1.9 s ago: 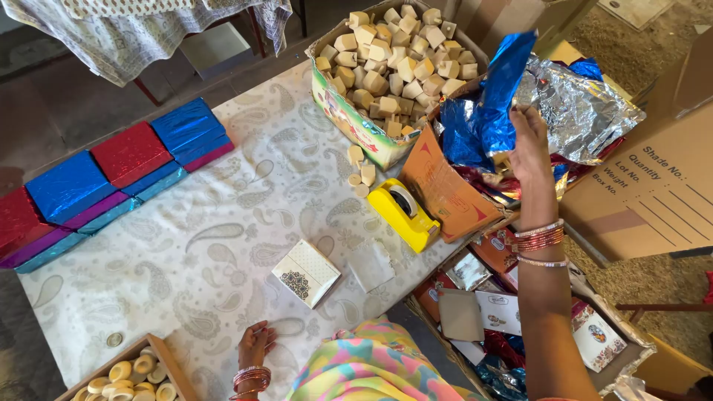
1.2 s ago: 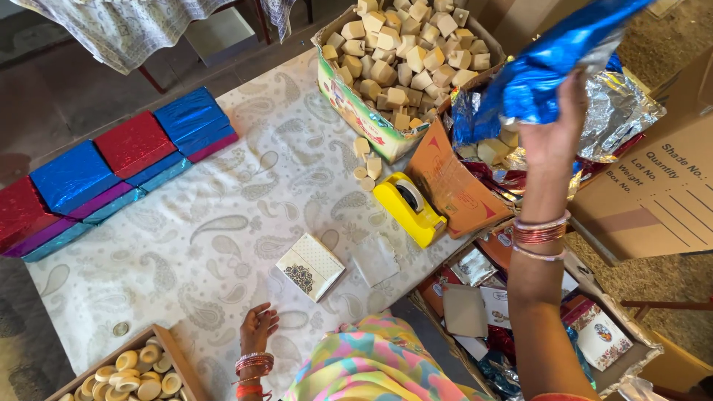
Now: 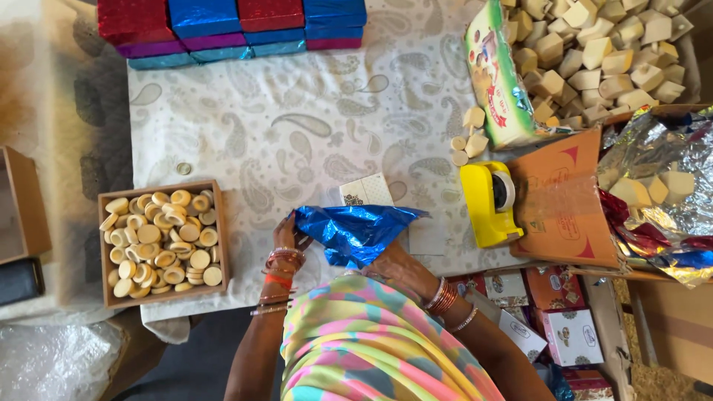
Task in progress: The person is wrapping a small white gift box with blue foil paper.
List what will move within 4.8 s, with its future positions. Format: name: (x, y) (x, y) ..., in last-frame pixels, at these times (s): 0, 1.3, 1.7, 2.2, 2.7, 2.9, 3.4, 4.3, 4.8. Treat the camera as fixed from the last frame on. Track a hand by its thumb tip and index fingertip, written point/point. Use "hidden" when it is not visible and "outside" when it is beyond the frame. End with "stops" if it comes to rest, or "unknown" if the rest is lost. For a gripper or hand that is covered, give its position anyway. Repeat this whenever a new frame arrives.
blue and silver foil sheet: (356, 231) (371, 218) (317, 199) (329, 201) (363, 214) (367, 216) (347, 203) (350, 172) (401, 204)
small white patterned gift box: (367, 194) hidden (374, 210) (374, 213) (415, 202) (411, 202) (387, 186) (377, 208) (350, 186)
left hand: (292, 213)/(297, 212) (328, 184)/(335, 185) (261, 197)/(274, 196) (273, 207)/(288, 219) (315, 214)/(317, 230) (322, 213)/(329, 219) (314, 198)/(305, 198) (313, 146)/(306, 144) (398, 224)/(396, 199)
right hand: (346, 271)/(336, 259) (400, 219)/(399, 203) (395, 227)/(414, 208) (378, 227)/(388, 221) (428, 215)/(426, 208) (426, 214)/(422, 209) (399, 196)/(399, 193) (387, 192)/(402, 171) (414, 173)/(405, 173)

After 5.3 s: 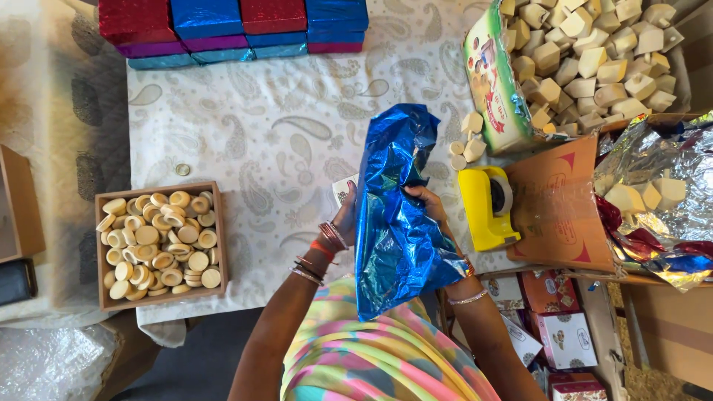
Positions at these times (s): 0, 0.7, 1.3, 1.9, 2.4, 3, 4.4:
blue and silver foil sheet: (399, 212) (366, 209) (357, 203) (362, 194) (363, 195) (367, 203) (375, 206)
left hand: (353, 182)/(390, 193) (319, 179)/(316, 174) (311, 181)/(307, 180) (329, 193)/(300, 182) (329, 202)/(310, 185) (324, 203)/(300, 190) (325, 234)/(326, 232)
right hand: (409, 188)/(398, 188) (396, 196)/(394, 181) (402, 168)/(405, 170) (400, 167)/(406, 169) (397, 171)/(404, 171) (349, 215)/(339, 190) (348, 213)/(346, 195)

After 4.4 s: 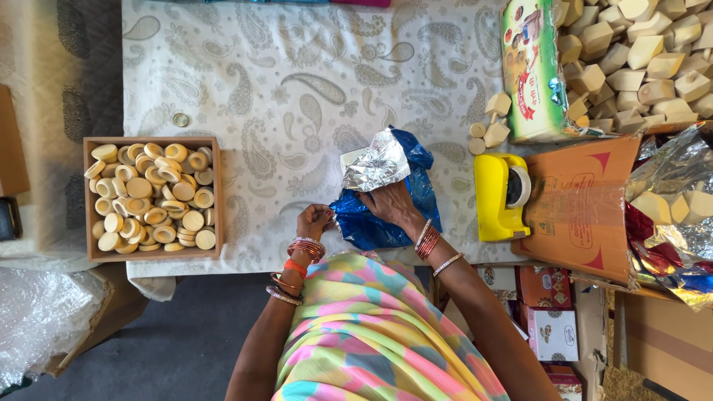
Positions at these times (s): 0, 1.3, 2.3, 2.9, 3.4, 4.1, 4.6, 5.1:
blue and silver foil sheet: (384, 189) (383, 191) (388, 188) (365, 115) (371, 141) (370, 177) (363, 158) (321, 160)
small white patterned gift box: (352, 163) (352, 163) (352, 163) (371, 186) (405, 142) (453, 130) stops
left hand: (328, 211)/(329, 209) (332, 215)/(321, 212) (359, 213)/(316, 186) (300, 67)/(294, 51) (333, 75)/(345, 66) (350, 112)/(355, 103) (327, 111)/(310, 115) (256, 137)/(246, 134)
right hand: (358, 195)/(357, 175) (356, 196)/(356, 176) (366, 191)/(369, 169) (373, 213)/(380, 193) (381, 168)/(399, 141) (426, 173)/(428, 141) (404, 137)/(403, 129) (313, 172)/(302, 162)

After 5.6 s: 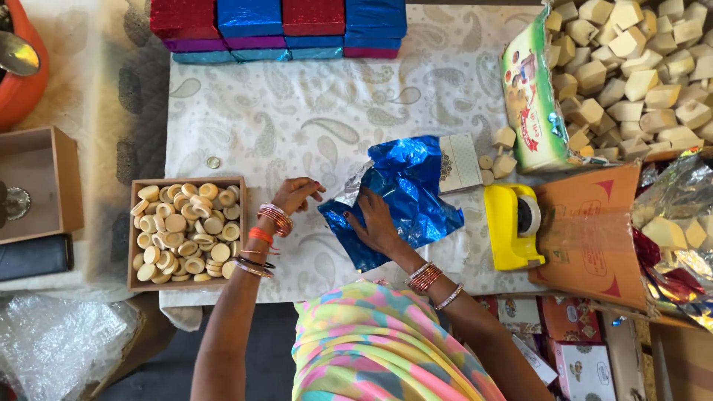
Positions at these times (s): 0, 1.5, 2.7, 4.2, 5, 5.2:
blue and silver foil sheet: (396, 200) (361, 188) (384, 222) (372, 247) (380, 224) (378, 224)
left hand: (316, 186)/(322, 190) (349, 241)/(364, 224) (330, 194)/(336, 174) (326, 226)/(327, 206) (358, 185)/(345, 185) (357, 190)/(344, 181)
right hand: (348, 215)/(354, 191) (346, 194)/(368, 169) (429, 196)/(406, 191) (409, 210)/(392, 204) (400, 220)/(397, 219) (402, 218)/(405, 210)

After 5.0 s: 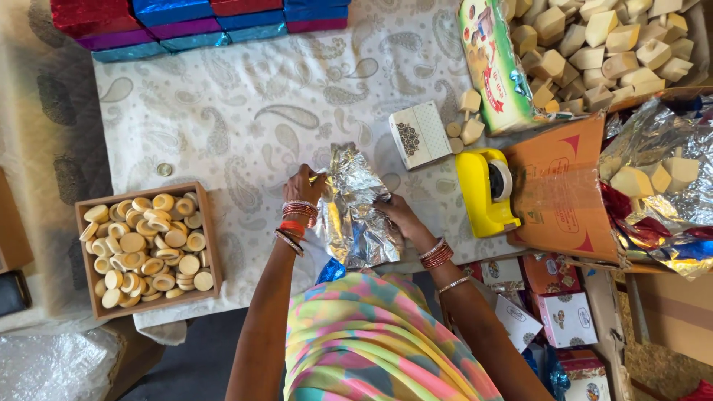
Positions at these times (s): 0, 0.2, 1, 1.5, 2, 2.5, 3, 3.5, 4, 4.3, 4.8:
blue and silver foil sheet: (354, 212) (352, 211) (348, 203) stops
left hand: (325, 175)/(311, 176) (326, 179)/(310, 172) (345, 184)/(325, 166) (367, 206)/(343, 163) (371, 212)/(349, 164) (371, 213)/(348, 162) (369, 214)/(333, 161) (376, 191)/(333, 162) stops
right hand: (374, 204)/(371, 202) (376, 202)/(378, 192) (379, 195)/(382, 185) (379, 192)/(382, 189) (386, 186)/(378, 172) (384, 187)/(374, 180) (386, 191)/(380, 188) stops

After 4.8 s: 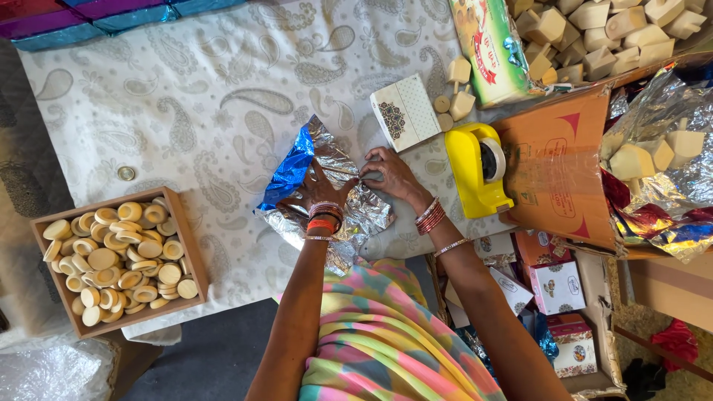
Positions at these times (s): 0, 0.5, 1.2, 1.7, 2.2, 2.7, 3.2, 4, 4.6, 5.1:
right hand: (365, 185)/(363, 175) (367, 183)/(363, 176) (368, 184)/(359, 172) (367, 184)/(362, 178) (368, 184)/(362, 177) (367, 184)/(362, 177) (366, 184)/(362, 177) (426, 193)/(425, 183) (404, 212)/(395, 199) (386, 193)/(367, 181)

